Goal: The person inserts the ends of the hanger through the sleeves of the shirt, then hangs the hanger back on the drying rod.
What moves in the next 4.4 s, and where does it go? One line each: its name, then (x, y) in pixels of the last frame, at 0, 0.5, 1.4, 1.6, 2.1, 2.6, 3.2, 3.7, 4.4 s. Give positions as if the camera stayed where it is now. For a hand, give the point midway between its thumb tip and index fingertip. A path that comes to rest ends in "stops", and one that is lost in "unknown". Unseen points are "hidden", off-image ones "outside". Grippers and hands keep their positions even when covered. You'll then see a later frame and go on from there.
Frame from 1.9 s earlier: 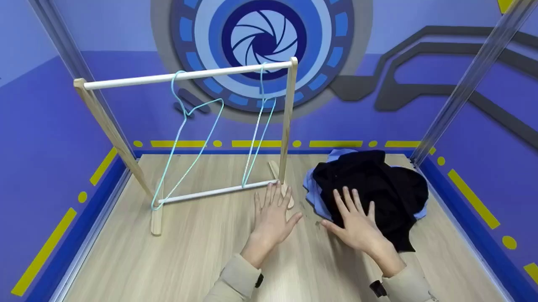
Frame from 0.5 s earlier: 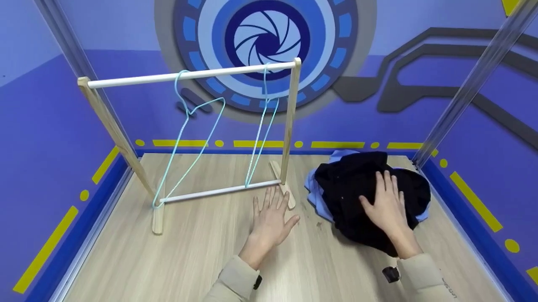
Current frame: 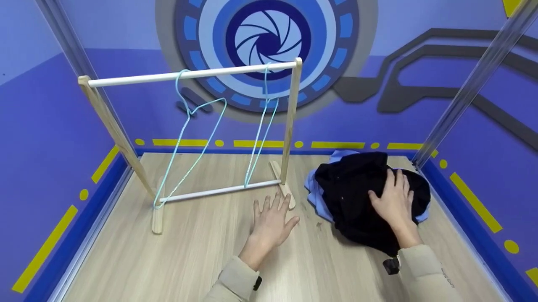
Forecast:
black shirt: (367, 191) (367, 191) (367, 193) (368, 194) (365, 198) (358, 202) (359, 196) (354, 200) (349, 203)
right hand: (382, 183) (382, 184) (378, 188) (379, 189) (374, 193) (362, 198) (362, 192) (361, 193) (353, 195)

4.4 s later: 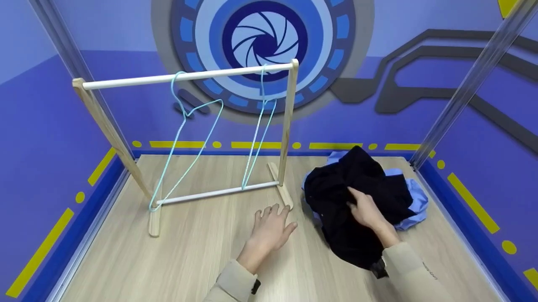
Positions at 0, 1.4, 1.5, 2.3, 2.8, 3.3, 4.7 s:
black shirt: (346, 205) (344, 204) (342, 203) (340, 206) (326, 213) stops
right hand: (350, 196) (316, 216) (314, 217) (308, 221) (316, 215) (339, 202) (337, 207)

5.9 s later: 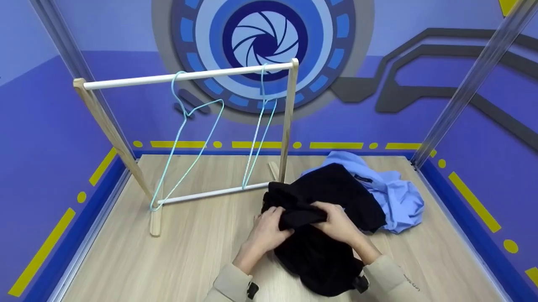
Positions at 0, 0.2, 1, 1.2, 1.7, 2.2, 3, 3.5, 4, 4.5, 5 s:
black shirt: (318, 230) (314, 229) (314, 230) (314, 230) (310, 232) (307, 233) (309, 228) (311, 228) (306, 227) (294, 230) (294, 231)
left hand: (292, 223) (289, 220) (285, 215) (284, 214) (283, 217) (283, 216) (282, 208) (281, 214) (278, 216) (272, 211) (275, 211)
right hand: (312, 218) (317, 213) (323, 219) (322, 220) (317, 223) (309, 218) (326, 206) (336, 205) (329, 204) (314, 204) (308, 207)

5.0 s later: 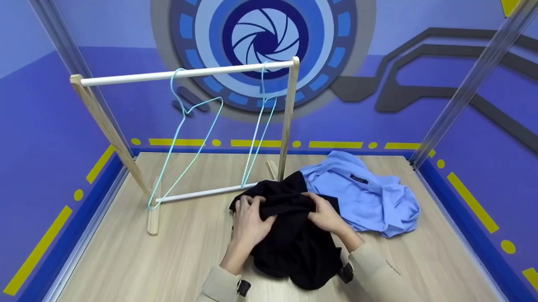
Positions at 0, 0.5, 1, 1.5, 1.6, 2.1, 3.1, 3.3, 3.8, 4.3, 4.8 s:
black shirt: (293, 230) (292, 230) (293, 230) (293, 231) (292, 231) (292, 229) (292, 225) (292, 223) (291, 221) stops
left hand: (274, 210) (277, 215) (274, 221) (273, 218) (273, 216) (273, 211) (276, 213) (277, 208) (272, 201) (271, 198) (269, 195)
right hand: (306, 206) (306, 207) (317, 214) (320, 228) (320, 230) (324, 226) (332, 200) (334, 196) (335, 193) stops

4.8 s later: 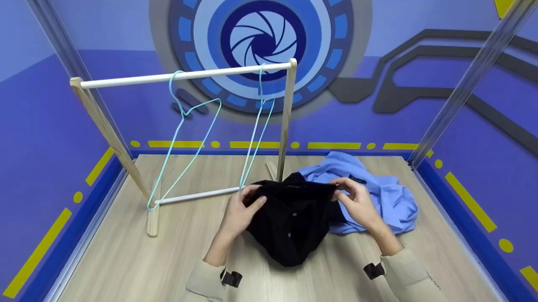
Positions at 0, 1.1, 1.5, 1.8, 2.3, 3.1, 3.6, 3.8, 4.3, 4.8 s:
left hand: (268, 195) (266, 193) (261, 195) (260, 197) (254, 198) (222, 191) (190, 182) (183, 179) (169, 176) (169, 175)
right hand: (333, 191) (330, 206) (332, 201) stops

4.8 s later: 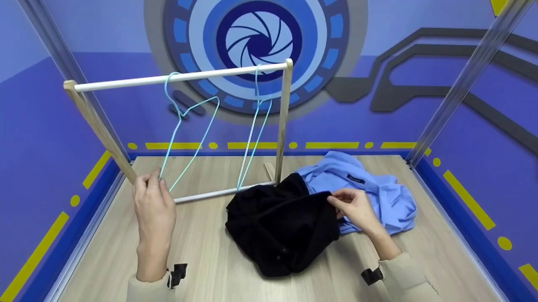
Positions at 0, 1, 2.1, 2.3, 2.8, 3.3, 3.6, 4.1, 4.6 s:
light blue wire hanger: (184, 137) (190, 138) (188, 135) (188, 136) (190, 141) (195, 152) (195, 155) (203, 166) (212, 176)
left hand: (165, 178) (171, 178) (164, 180) (163, 181) (162, 185) (164, 192) (164, 195) (167, 199) (171, 205)

